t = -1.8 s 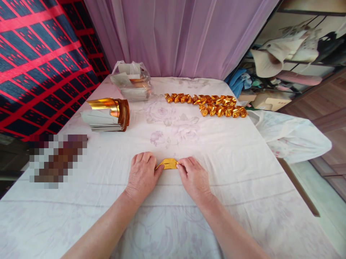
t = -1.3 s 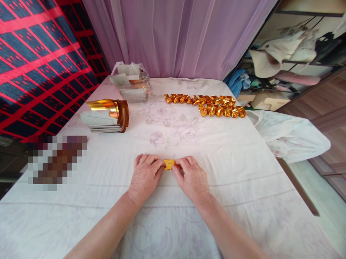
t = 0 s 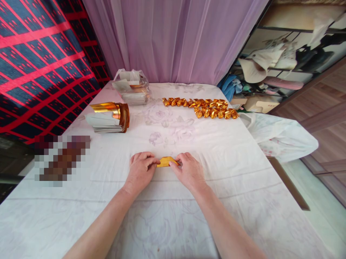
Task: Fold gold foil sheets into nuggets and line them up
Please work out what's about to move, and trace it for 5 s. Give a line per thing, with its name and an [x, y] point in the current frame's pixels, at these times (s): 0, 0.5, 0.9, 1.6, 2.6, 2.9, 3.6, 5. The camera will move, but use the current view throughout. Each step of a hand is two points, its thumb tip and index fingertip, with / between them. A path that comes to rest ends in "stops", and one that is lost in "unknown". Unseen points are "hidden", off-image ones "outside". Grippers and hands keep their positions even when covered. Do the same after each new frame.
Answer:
folded gold foil sheet: [167, 162] [167, 162] [167, 161] [168, 161] [168, 166] [168, 166] [172, 167] [167, 166]
left hand: [153, 163]/[159, 164] [153, 163]/[161, 162] [152, 165]/[162, 159] [151, 165]/[162, 159] [147, 176]/[158, 170] [156, 177]/[156, 167] [158, 168]/[162, 168] [163, 179]/[167, 173]
right hand: [172, 163]/[176, 162] [179, 163]/[175, 162] [178, 163]/[170, 159] [182, 168]/[175, 166] [182, 168]/[175, 165] [183, 168]/[177, 165] [193, 168]/[182, 162] [179, 176]/[176, 179]

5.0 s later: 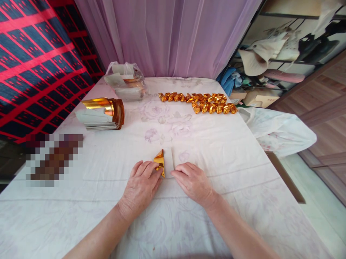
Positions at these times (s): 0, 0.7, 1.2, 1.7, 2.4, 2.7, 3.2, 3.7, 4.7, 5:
left hand: [159, 177]/[163, 170] [158, 182]/[164, 176] [158, 183]/[164, 175] [160, 186]/[166, 175] [160, 186]/[166, 176] [158, 187]/[165, 177] [159, 185]/[165, 177] [158, 186]/[165, 177] [156, 185]/[161, 180] [156, 184]/[161, 180]
right hand: [176, 174]/[172, 177] [170, 176]/[167, 176] [170, 170]/[169, 173] [170, 171]/[170, 173] [170, 171]/[171, 174] [170, 171]/[170, 173] [171, 170]/[171, 171] stops

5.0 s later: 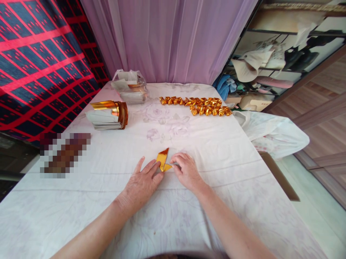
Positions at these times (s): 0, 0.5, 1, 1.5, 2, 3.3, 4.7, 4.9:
left hand: [157, 178]/[161, 174] [158, 171]/[158, 170] [158, 167]/[159, 166] [166, 170]/[166, 167] [166, 169]/[168, 165] [161, 169]/[167, 165] stops
right hand: [175, 165]/[170, 164] [187, 162]/[177, 158] [181, 166]/[175, 164] [176, 168]/[171, 165] [172, 168]/[168, 166] [173, 164]/[172, 165] stops

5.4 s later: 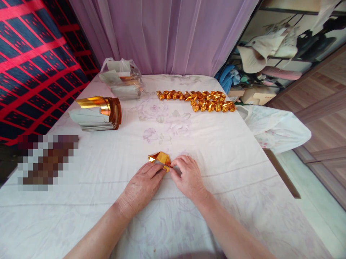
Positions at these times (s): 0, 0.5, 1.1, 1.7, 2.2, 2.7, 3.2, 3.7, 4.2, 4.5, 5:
folded gold foil sheet: [162, 160] [162, 160] [162, 161] [160, 162] [158, 163] [157, 164] [158, 171] stops
left hand: [161, 178]/[168, 171] [160, 179]/[167, 171] [156, 179]/[161, 174] [145, 169]/[152, 160] [148, 170]/[152, 162] [146, 173]/[152, 164] [148, 180]/[152, 176] [149, 176]/[150, 176] [145, 175]/[149, 175] [147, 175]/[151, 173] [150, 176]/[150, 173]
right hand: [173, 169]/[171, 168] [173, 169]/[171, 168] [173, 169]/[171, 168] [170, 170]/[170, 168] [169, 171]/[167, 168] [170, 170]/[165, 171] [168, 181]/[165, 177] [167, 179]/[165, 177] [165, 182]/[165, 177] [168, 175]/[166, 176] [169, 174]/[165, 174]

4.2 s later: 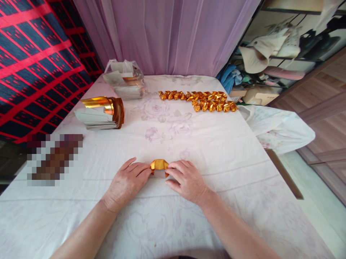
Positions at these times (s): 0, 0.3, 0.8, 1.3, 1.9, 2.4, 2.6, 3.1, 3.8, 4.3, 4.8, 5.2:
left hand: [148, 172]/[151, 172] [149, 173]/[153, 171] [152, 173]/[152, 171] [151, 168]/[147, 171] [151, 165]/[146, 171] [151, 165]/[145, 170] [150, 165]/[146, 169] [150, 165]/[154, 165] [150, 165]/[155, 162] [150, 166]/[156, 161] [150, 165]/[156, 161] [146, 170]/[154, 166]
right hand: [166, 179]/[166, 174] [170, 173]/[167, 174] [170, 171]/[167, 172] [171, 167]/[171, 170] [170, 163]/[173, 167] [170, 162]/[173, 167] [173, 162]/[172, 164] [173, 163]/[169, 161] [174, 172]/[169, 164] [163, 170]/[163, 157] [172, 173]/[168, 162] [172, 172]/[167, 163]

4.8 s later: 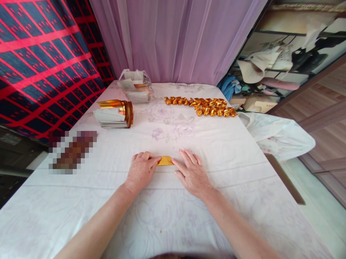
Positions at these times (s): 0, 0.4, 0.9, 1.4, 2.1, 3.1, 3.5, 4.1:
folded gold foil sheet: [165, 161] [164, 161] [164, 163] [165, 162] [170, 132] stops
left hand: [155, 162]/[161, 158] [152, 166]/[159, 163] [147, 173]/[154, 168] [158, 164]/[154, 167] [162, 132]/[161, 136] [163, 134]/[161, 136] [164, 135]/[162, 136] [160, 134]/[160, 134]
right hand: [176, 170]/[172, 160] [176, 169]/[171, 161] [175, 167]/[172, 162] [175, 164]/[171, 162] [177, 131]/[173, 132] [178, 133]/[174, 131] stops

